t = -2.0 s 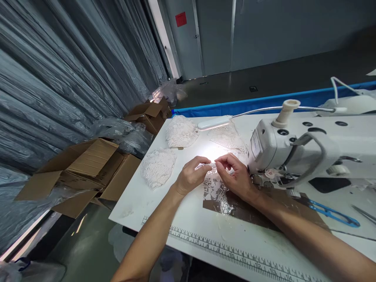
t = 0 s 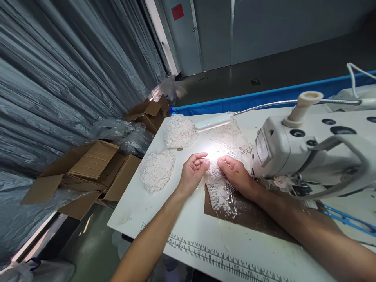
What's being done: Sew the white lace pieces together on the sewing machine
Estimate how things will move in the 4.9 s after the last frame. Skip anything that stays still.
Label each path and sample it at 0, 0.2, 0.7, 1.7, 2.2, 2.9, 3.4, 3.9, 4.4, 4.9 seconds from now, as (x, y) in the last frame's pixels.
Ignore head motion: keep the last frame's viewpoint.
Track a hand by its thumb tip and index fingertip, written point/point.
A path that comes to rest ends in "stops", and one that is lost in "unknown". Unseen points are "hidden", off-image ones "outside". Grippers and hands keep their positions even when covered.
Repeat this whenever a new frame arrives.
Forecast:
white lace piece: (219, 186) (219, 186) (219, 185) (217, 186) (217, 187) (218, 187) (218, 187) (218, 188) (230, 228) (269, 267)
left hand: (212, 163)/(209, 156) (215, 166)/(209, 156) (215, 165)/(207, 156) (218, 167)/(209, 158) (217, 168)/(208, 158) (216, 167)/(208, 157) (213, 165)/(206, 157) (213, 165)/(205, 155) (237, 238)/(230, 205) (283, 262)/(267, 225)
right hand: (217, 161)/(217, 167) (217, 159)/(218, 166) (220, 162)/(219, 161) (218, 163)/(219, 170) (219, 161)/(220, 168) (218, 163)/(218, 170) (220, 162)/(217, 169) (214, 167)/(214, 164) (238, 215)/(235, 202) (278, 274)/(264, 228)

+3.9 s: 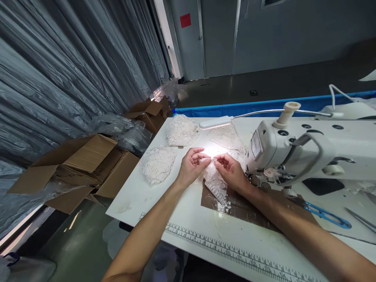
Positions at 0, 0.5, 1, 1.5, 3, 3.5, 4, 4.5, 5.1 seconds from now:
white lace piece: (215, 181) (225, 213) (256, 244) (267, 243) (256, 240) (263, 246) (258, 239) (263, 241) (268, 242)
left hand: (213, 160)/(205, 152) (231, 217)/(226, 194) (267, 237)/(256, 210) (274, 246)/(264, 213) (254, 232)/(259, 215) (256, 231)/(262, 226) (265, 234)/(258, 217) (272, 238)/(262, 217) (276, 241)/(265, 220)
right hand: (213, 162)/(213, 161) (232, 203)/(230, 192) (263, 249)/(254, 215) (279, 259)/(280, 235) (265, 236)/(260, 234) (284, 243)/(278, 237) (276, 240)/(272, 233) (273, 235)/(267, 227) (286, 239)/(279, 238)

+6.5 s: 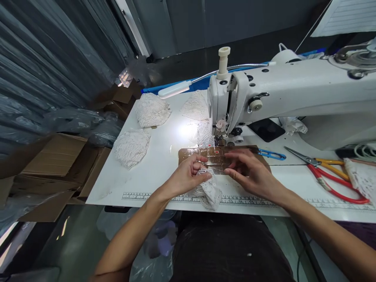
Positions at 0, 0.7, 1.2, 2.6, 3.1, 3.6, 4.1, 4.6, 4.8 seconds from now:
white lace piece: (210, 187) (200, 184) (169, 154) (197, 162) (189, 166) (199, 155) (200, 151) (202, 155) (203, 155)
left hand: (216, 176)/(209, 164) (198, 178)/(197, 163) (179, 162)/(186, 146) (203, 161)/(207, 152) (204, 151)/(203, 153) (209, 148)/(205, 142) (205, 150)/(203, 153) (212, 168)/(212, 163) (210, 164)/(212, 163)
right hand: (226, 173)/(224, 160) (209, 168)/(208, 170) (183, 150)/(191, 151) (210, 169)/(205, 155) (200, 167)/(207, 169) (230, 155)/(228, 155) (224, 168)/(213, 163) (231, 165)/(221, 161) (230, 166)/(217, 159)

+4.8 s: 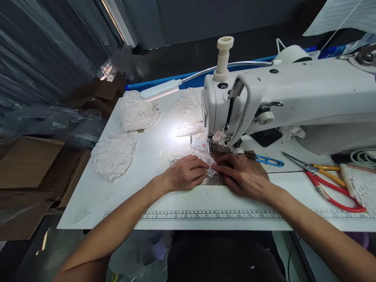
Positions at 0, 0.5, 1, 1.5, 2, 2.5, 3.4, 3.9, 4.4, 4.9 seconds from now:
left hand: (205, 176)/(207, 174) (204, 179)/(203, 180) (206, 180)/(204, 179) (204, 174)/(205, 174) (204, 180)/(204, 182) (209, 175)/(208, 171) (204, 171)/(205, 172) (204, 172)/(205, 174) (207, 176)/(209, 176) (207, 176)/(210, 177)
right hand: (227, 177)/(213, 168) (216, 165)/(210, 158) (217, 166)/(206, 157) (223, 163)/(213, 156) (220, 171)/(210, 163) (225, 170)/(213, 163) (227, 177)/(213, 173) (225, 181)/(210, 175) (227, 174)/(212, 167) (224, 171)/(212, 161)

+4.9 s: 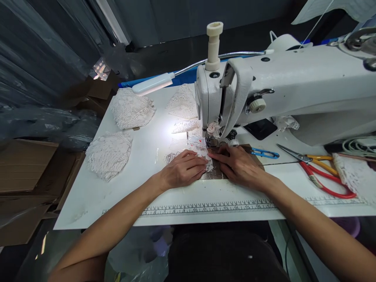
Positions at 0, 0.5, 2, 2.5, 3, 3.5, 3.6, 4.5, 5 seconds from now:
white lace piece: (193, 157) (191, 157) (193, 157) (192, 156) (191, 152) (191, 151) (191, 151) (188, 149) (188, 148)
left hand: (204, 171)/(207, 171) (204, 171)/(207, 172) (207, 172)/(206, 156) (206, 167)/(207, 154) (205, 161)/(206, 150) (204, 160)/(206, 149) (204, 160)/(207, 150) stops
right hand: (221, 165)/(209, 156) (221, 171)/(207, 165) (221, 170)/(208, 168) (220, 169)/(208, 166) (219, 165)/(206, 161) stops

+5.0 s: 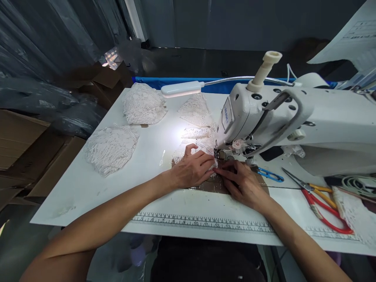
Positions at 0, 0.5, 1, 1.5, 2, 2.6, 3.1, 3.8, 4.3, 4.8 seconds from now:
left hand: (213, 171)/(216, 164) (214, 168)/(216, 163) (214, 163)/(214, 159) (210, 171)/(213, 166) (211, 156)/(212, 157) (213, 166)/(216, 166) (214, 169)/(215, 167) (209, 167)/(211, 169) (211, 166)/(215, 165) (212, 167)/(215, 167)
right hand: (226, 181)/(213, 170) (225, 178)/(214, 168) (225, 172)/(216, 161) (233, 171)/(226, 168) (223, 175)/(215, 164) (224, 177)/(214, 167) (226, 175)/(216, 165) (227, 174)/(215, 164) (234, 167)/(226, 166) (229, 171)/(218, 164)

